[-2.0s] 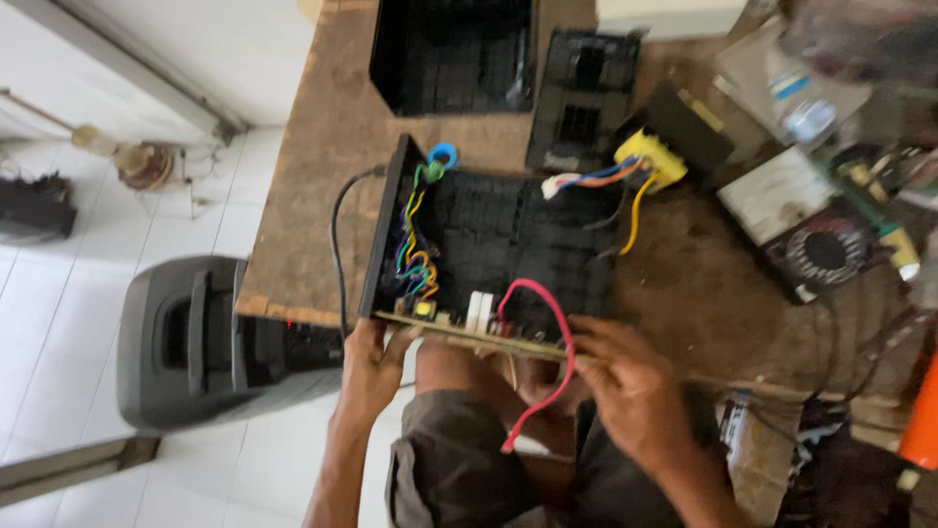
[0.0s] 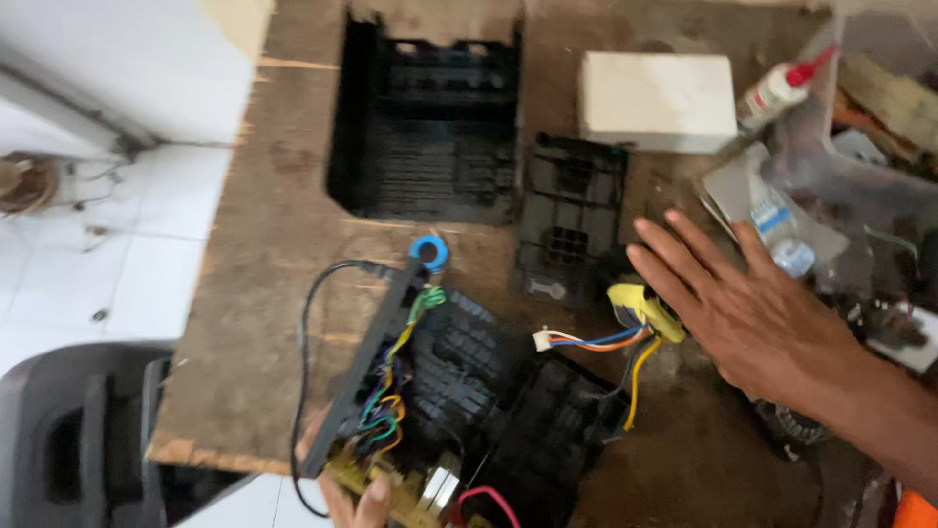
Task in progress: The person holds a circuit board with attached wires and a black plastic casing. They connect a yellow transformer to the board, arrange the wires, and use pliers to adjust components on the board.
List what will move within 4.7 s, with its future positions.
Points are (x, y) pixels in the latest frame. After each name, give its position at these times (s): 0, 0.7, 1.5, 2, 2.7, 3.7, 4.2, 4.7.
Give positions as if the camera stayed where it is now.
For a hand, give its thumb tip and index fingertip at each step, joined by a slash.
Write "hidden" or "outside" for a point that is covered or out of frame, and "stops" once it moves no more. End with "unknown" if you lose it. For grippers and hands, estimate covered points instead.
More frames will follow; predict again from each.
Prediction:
circuit board with wires and black socket panel: (410, 502) (437, 504) (426, 524) outside outside (432, 503) (429, 503) (430, 520)
black plastic casing base: (506, 418) (501, 413) (494, 427) (512, 417) (491, 435) (481, 420) stops
yellow and black transformer: (663, 301) (684, 306) (699, 433) (696, 440) (690, 450) (571, 494) (558, 479) (559, 476)
left hand: (380, 495)/(329, 424) (381, 470)/(312, 427) (372, 482)/(329, 432) (372, 508)/(311, 442) (376, 495)/(326, 430) (377, 472)/(310, 424) (376, 472)/(307, 424) (376, 484)/(317, 425)
right hand: (715, 332)/(633, 257) (711, 374)/(698, 262) (699, 510)/(735, 383) unknown

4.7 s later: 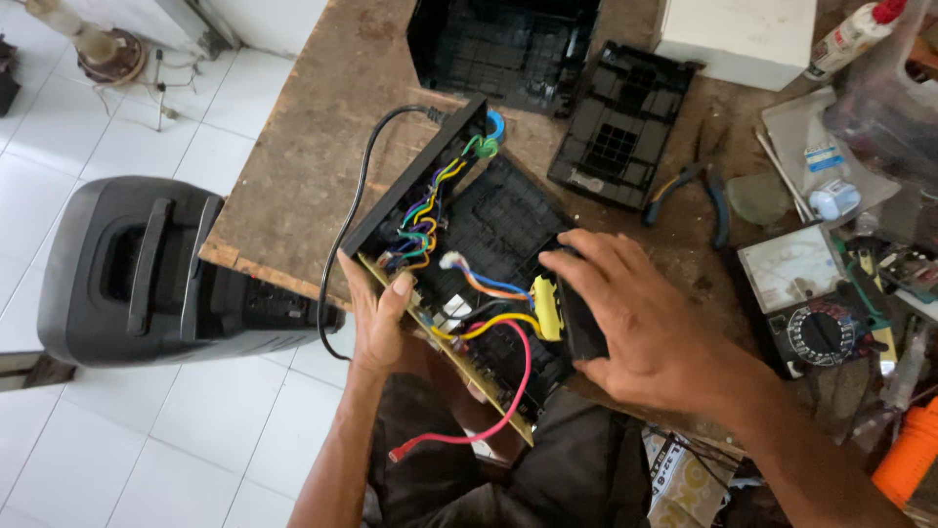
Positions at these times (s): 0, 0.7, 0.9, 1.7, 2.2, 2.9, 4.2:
circuit board with wires and black socket panel: (443, 340) (456, 342) (448, 342) (447, 303) (441, 315) (448, 329) (435, 328)
black plastic casing base: (506, 271) (528, 293) (522, 286) (521, 244) (504, 250) (521, 260) (512, 279)
yellow and black transformer: (572, 311) (577, 317) (577, 317) (577, 317) (577, 317) (588, 269) (542, 220)
left hand: (406, 287)/(362, 237) (425, 285)/(360, 237) (415, 295)/(375, 242) (415, 273)/(394, 233) (408, 279)/(390, 235) (413, 286)/(386, 237) (412, 273)/(401, 220)
right hand: (580, 376)/(550, 267) (466, 263)/(447, 254) (457, 274)/(452, 280) (443, 308)/(461, 313) (531, 343)/(510, 231) (597, 337)/(554, 222) (557, 292)/(530, 180)

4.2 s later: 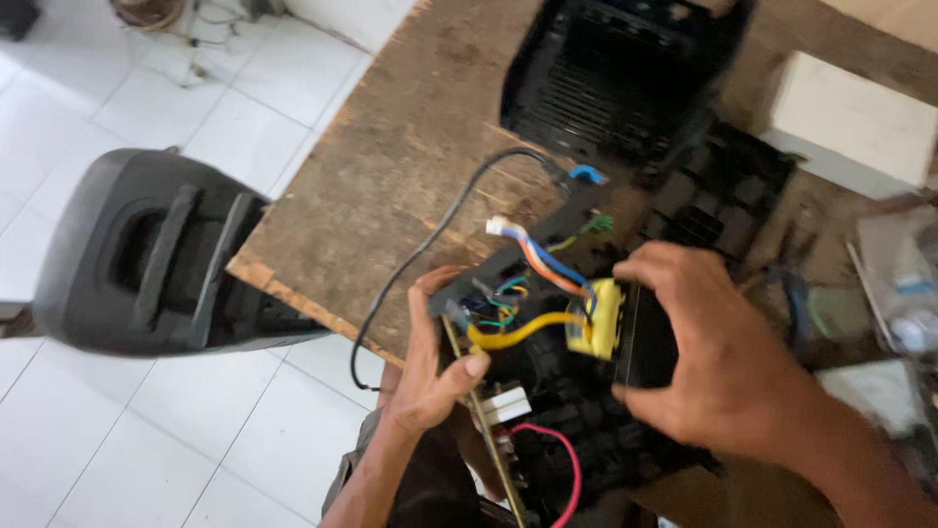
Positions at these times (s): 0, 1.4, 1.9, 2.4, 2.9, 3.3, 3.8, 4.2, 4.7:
black plastic casing base: (586, 389) (608, 391) (604, 394) (601, 402) (604, 410) (602, 401) (606, 399) (608, 402) (599, 406)
yellow and black transformer: (627, 326) (765, 428) (759, 426) (789, 437) stops
right hand: (626, 400)/(624, 282) (730, 486)/(786, 376) (733, 474)/(778, 375) (537, 375)/(560, 393) (535, 360)/(529, 358) (534, 372)/(531, 360) (484, 446)/(487, 445) (475, 493)/(462, 470) (707, 495)/(830, 396)

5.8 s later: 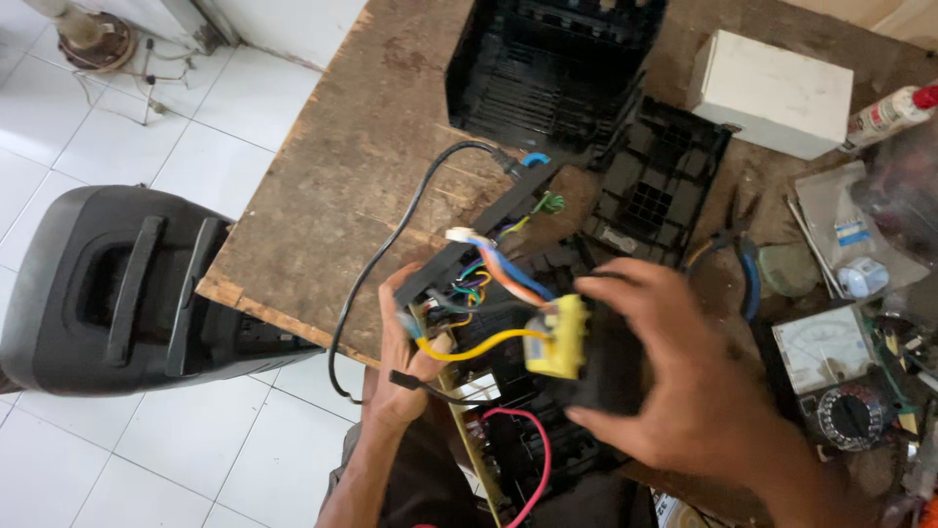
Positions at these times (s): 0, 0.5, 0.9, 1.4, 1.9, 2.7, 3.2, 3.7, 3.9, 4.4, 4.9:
black plastic casing base: (557, 384) (550, 383) (562, 372) (565, 376) (560, 381) (545, 394) (527, 389) (512, 394) (522, 390) (527, 398) (534, 399)
yellow and black transformer: (589, 349) (520, 334) (622, 270) (594, 303) (582, 300) (570, 311) (571, 305) (575, 317) (573, 318) (583, 318) (585, 315)
right hand: (576, 421)/(590, 291) (518, 397)/(511, 289) (602, 341)/(648, 218) (608, 366)/(575, 260) (547, 351)/(584, 231) (556, 348)/(560, 251) (540, 357)/(575, 260) (554, 375)/(571, 262) (545, 373)/(567, 257) (546, 371)/(635, 286) (545, 356)/(622, 296)

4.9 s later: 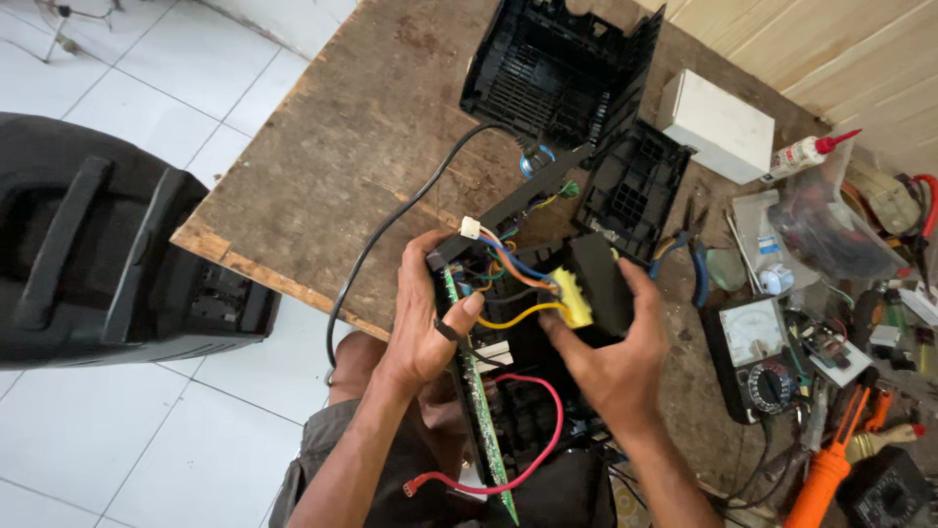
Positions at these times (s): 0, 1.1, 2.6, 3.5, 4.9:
circuit board with wires and black socket panel: (478, 381) (480, 387) hidden (466, 343) (448, 384)
black plastic casing base: (550, 359) (558, 358) (607, 326) (545, 314) (534, 370)
yellow and black transformer: (592, 287) (588, 281) (631, 393) (585, 275) (585, 275)
left hand: (479, 308)/(453, 248) (486, 312)/(454, 246) (459, 347)/(467, 334) (463, 289)/(431, 232) (410, 277)/(407, 233)
right hand: (550, 326)/(624, 273) (544, 300)/(589, 245) (678, 401)/(680, 373) (602, 314)/(629, 260) (512, 330)/(519, 319)

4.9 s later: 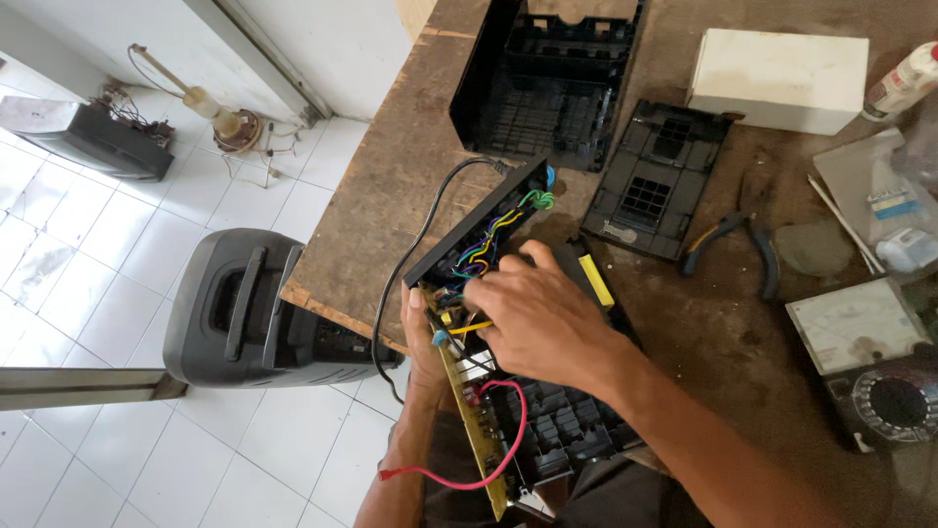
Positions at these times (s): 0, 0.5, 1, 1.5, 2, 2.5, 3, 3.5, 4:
circuit board with wires and black socket panel: (469, 396) (468, 393) (468, 393) (472, 391) (473, 394) (473, 392) (466, 364) (473, 363) (472, 375)
left hand: (422, 305)/(423, 269) (420, 303)/(417, 266) (423, 299)/(420, 263) (426, 301)/(427, 268) (427, 300)/(430, 270) (428, 300)/(431, 270) (426, 266)/(425, 249) (428, 281)/(430, 262) (437, 275)/(442, 254)
right hand: (484, 343)/(489, 332) (484, 343)/(482, 337) (483, 335)/(492, 326) (476, 342)/(489, 344) (483, 341)/(502, 351) (482, 349)/(498, 349) (464, 320)/(475, 313) (475, 317)/(481, 309) (474, 319)/(472, 309)

